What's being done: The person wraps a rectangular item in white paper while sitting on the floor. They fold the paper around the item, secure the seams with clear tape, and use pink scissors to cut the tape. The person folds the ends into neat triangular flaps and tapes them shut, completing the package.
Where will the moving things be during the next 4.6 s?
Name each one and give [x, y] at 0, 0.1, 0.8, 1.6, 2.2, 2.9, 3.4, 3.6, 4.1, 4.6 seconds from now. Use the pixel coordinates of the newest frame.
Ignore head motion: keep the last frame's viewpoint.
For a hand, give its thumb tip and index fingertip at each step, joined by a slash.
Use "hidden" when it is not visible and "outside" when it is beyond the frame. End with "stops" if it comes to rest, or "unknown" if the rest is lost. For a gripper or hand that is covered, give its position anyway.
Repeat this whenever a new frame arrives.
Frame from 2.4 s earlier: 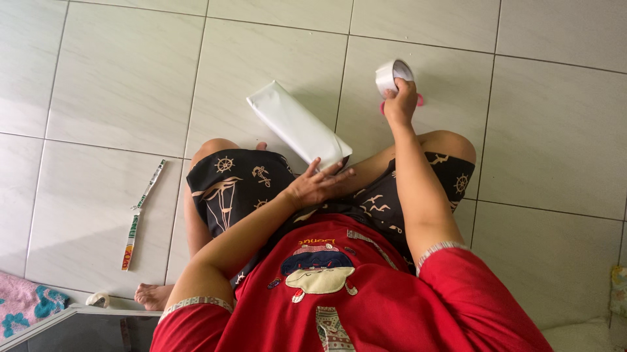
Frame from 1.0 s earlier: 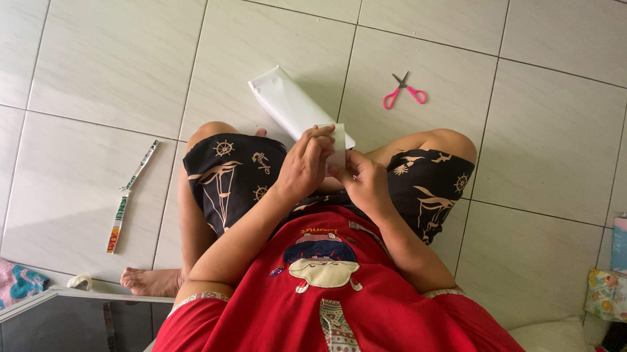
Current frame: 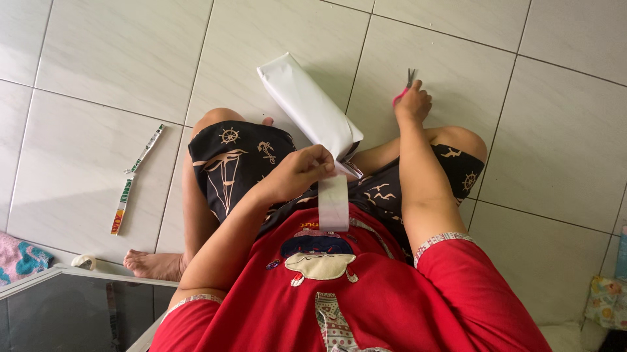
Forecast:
roll of clear tape: [333, 203] [336, 211] [341, 217] [342, 218] [344, 220] [344, 221] [345, 221] [346, 222] [347, 224] [341, 216]
pink scissors: [406, 88] [397, 93] [388, 200] [384, 198] [386, 202] [380, 201] [381, 200] [382, 200] [384, 207] [374, 226]
left hand: [333, 169]/[331, 168] [335, 177]/[331, 179] [343, 180]/[339, 182] [348, 180]/[345, 179] [351, 182]/[348, 180] [353, 184]/[351, 181] [354, 183]/[352, 180] [354, 183]/[352, 180] [351, 213]/[365, 164] [342, 193]/[350, 153]
right hand: [403, 95]/[417, 85] [400, 102]/[410, 87] [404, 213]/[377, 189] [397, 213]/[372, 193] [403, 212]/[375, 192] [394, 213]/[368, 192] [394, 211]/[368, 194] [392, 206]/[367, 193] [395, 212]/[370, 183] [357, 256]/[358, 210]

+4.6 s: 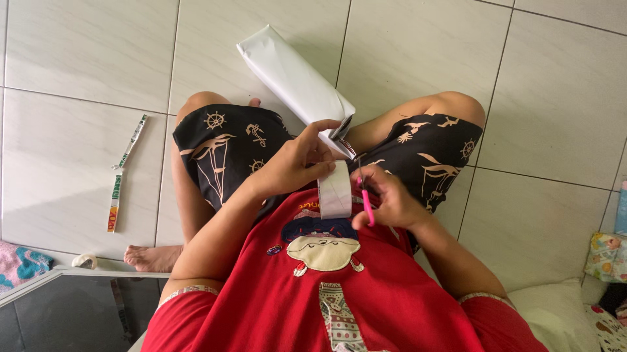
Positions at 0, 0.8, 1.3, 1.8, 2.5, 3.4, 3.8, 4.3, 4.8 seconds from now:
roll of clear tape: [334, 190] [338, 195] [342, 206] [345, 207] [345, 208] [346, 208] [345, 207] [339, 206] [336, 198]
pink scissors: [364, 193] [359, 199] [389, 187] [385, 181] [383, 178] [376, 178] [372, 177] [413, 85] [385, 68]
left hand: [333, 165]/[338, 123] [334, 161]/[331, 124] [337, 189]/[352, 121] [338, 191]/[354, 122] [337, 190]/[351, 122] [340, 191]/[353, 121] [339, 192]/[353, 120] [329, 190]/[329, 109] [321, 182]/[317, 106]
right hand: [353, 229]/[352, 183] [346, 210]/[342, 192] [395, 219]/[379, 179] [394, 210]/[371, 182] [397, 204]/[372, 183] [386, 208]/[366, 180] [381, 201]/[365, 182] [401, 110]/[415, 91] [396, 65]/[399, 65]

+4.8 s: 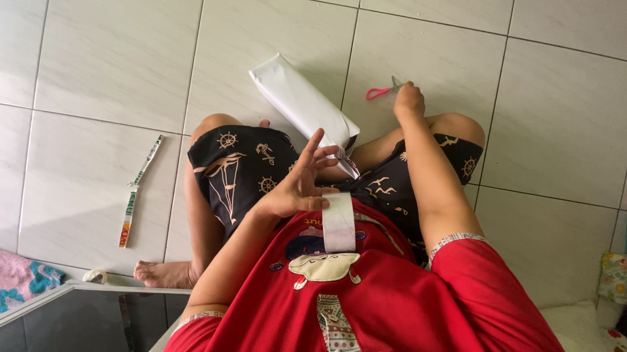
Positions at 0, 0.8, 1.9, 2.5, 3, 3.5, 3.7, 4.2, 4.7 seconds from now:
white paper-wrapped package: [305, 108] [305, 108] [305, 108] [332, 127] [340, 130] [345, 131] [343, 135] [348, 131] [341, 135]
roll of clear tape: [338, 222] [382, 121] [411, 110] stops
pink scissors: [388, 90] [392, 105] stops
left hand: [324, 205]/[321, 131] [262, 139]/[275, 100] [318, 169]/[293, 116] [314, 145]/[280, 97] [328, 130]/[295, 85] [354, 141]/[317, 75] [348, 148]/[328, 73] [345, 135]/[319, 82] [331, 147]/[321, 102]
right hand: [399, 86]/[402, 86] [389, 144]/[395, 143] [375, 113]/[380, 91] [354, 135]/[383, 87] [345, 136]/[392, 78] [355, 129]/[402, 82] [363, 132]/[404, 83] [355, 123]/[403, 67] [383, 106]/[381, 100]

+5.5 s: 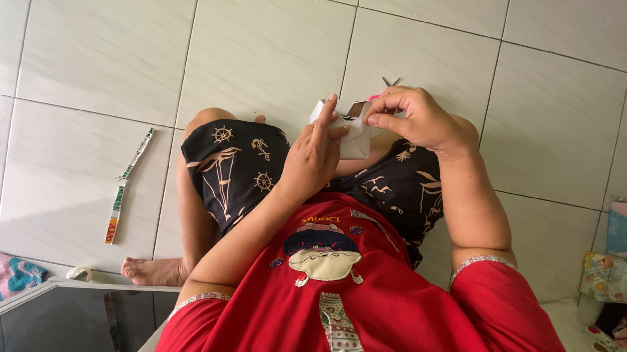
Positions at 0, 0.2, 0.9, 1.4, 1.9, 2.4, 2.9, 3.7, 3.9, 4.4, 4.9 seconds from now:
left hand: [331, 141]/[331, 98] [331, 141]/[331, 97] [334, 140]/[332, 96] [337, 141]/[333, 98] [337, 144]/[326, 94] [334, 146]/[336, 106] [337, 147]/[335, 106] [340, 148]/[315, 92] [339, 148]/[317, 94] [339, 145]/[350, 128] [341, 149]/[352, 136]
right hand: [370, 122]/[366, 119] [365, 121]/[362, 119] [358, 126]/[377, 98] [358, 110]/[359, 105] [368, 106]/[363, 90] [347, 93]/[350, 88] [344, 106]/[344, 100] [350, 125]/[350, 118] [348, 124]/[348, 117] [345, 120]/[354, 108] [338, 110]/[341, 105]

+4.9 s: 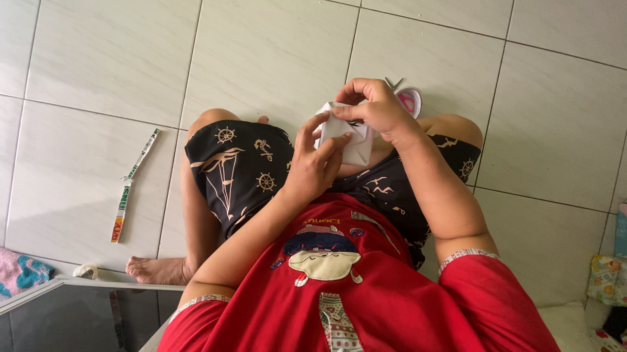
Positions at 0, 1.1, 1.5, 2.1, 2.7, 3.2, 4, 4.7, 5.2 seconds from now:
white paper-wrapped package: [345, 134] [329, 115] [305, 110] [327, 109] [327, 117] [340, 118] [333, 116] stops
left hand: [339, 149]/[349, 136] [304, 119]/[303, 94] [330, 145]/[250, 101] [257, 126]/[249, 106] [257, 129]/[248, 111] [259, 131]/[262, 113] [217, 138]/[248, 106] [232, 131]/[246, 99] [231, 137]/[232, 92]
right hand: [335, 110]/[338, 105] [347, 162]/[358, 97] [312, 140]/[338, 93] [419, 122]/[399, 91] [392, 86]/[371, 83] [398, 81]/[380, 80] [405, 152]/[416, 87] [400, 164]/[431, 94] [392, 150]/[437, 89]

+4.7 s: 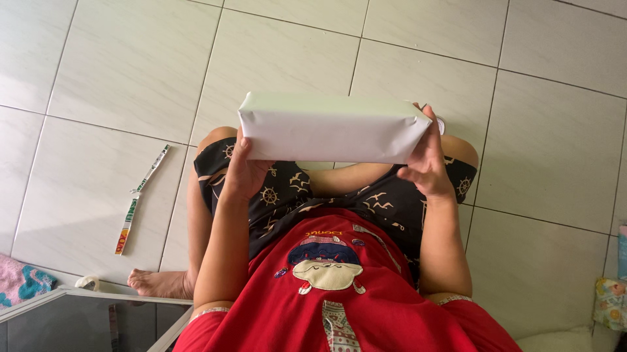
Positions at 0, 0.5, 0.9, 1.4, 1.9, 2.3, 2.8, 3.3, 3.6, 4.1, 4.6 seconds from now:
white paper-wrapped package: [333, 128] [335, 131] [325, 131] [327, 128] [330, 127] [337, 128] [345, 116] [348, 126] [346, 124] [316, 126] [331, 122]
left hand: [244, 139]/[257, 112] [243, 144]/[245, 105] [251, 146]/[243, 114] [261, 160]/[245, 110] [267, 167]/[243, 108] [279, 172]/[257, 115] [287, 173]/[280, 126] [302, 160]/[286, 118] [333, 171]/[303, 114] [320, 154]/[260, 126] [265, 141]/[279, 125]
right hand: [399, 173]/[427, 109] [392, 161]/[432, 105] [387, 145]/[420, 117] [390, 158]/[417, 109] [400, 150]/[437, 111] [399, 151]/[468, 104] [405, 174]/[464, 91] [357, 172]/[380, 103] [351, 164]/[377, 98] [311, 164]/[325, 99] [404, 125]/[442, 87]

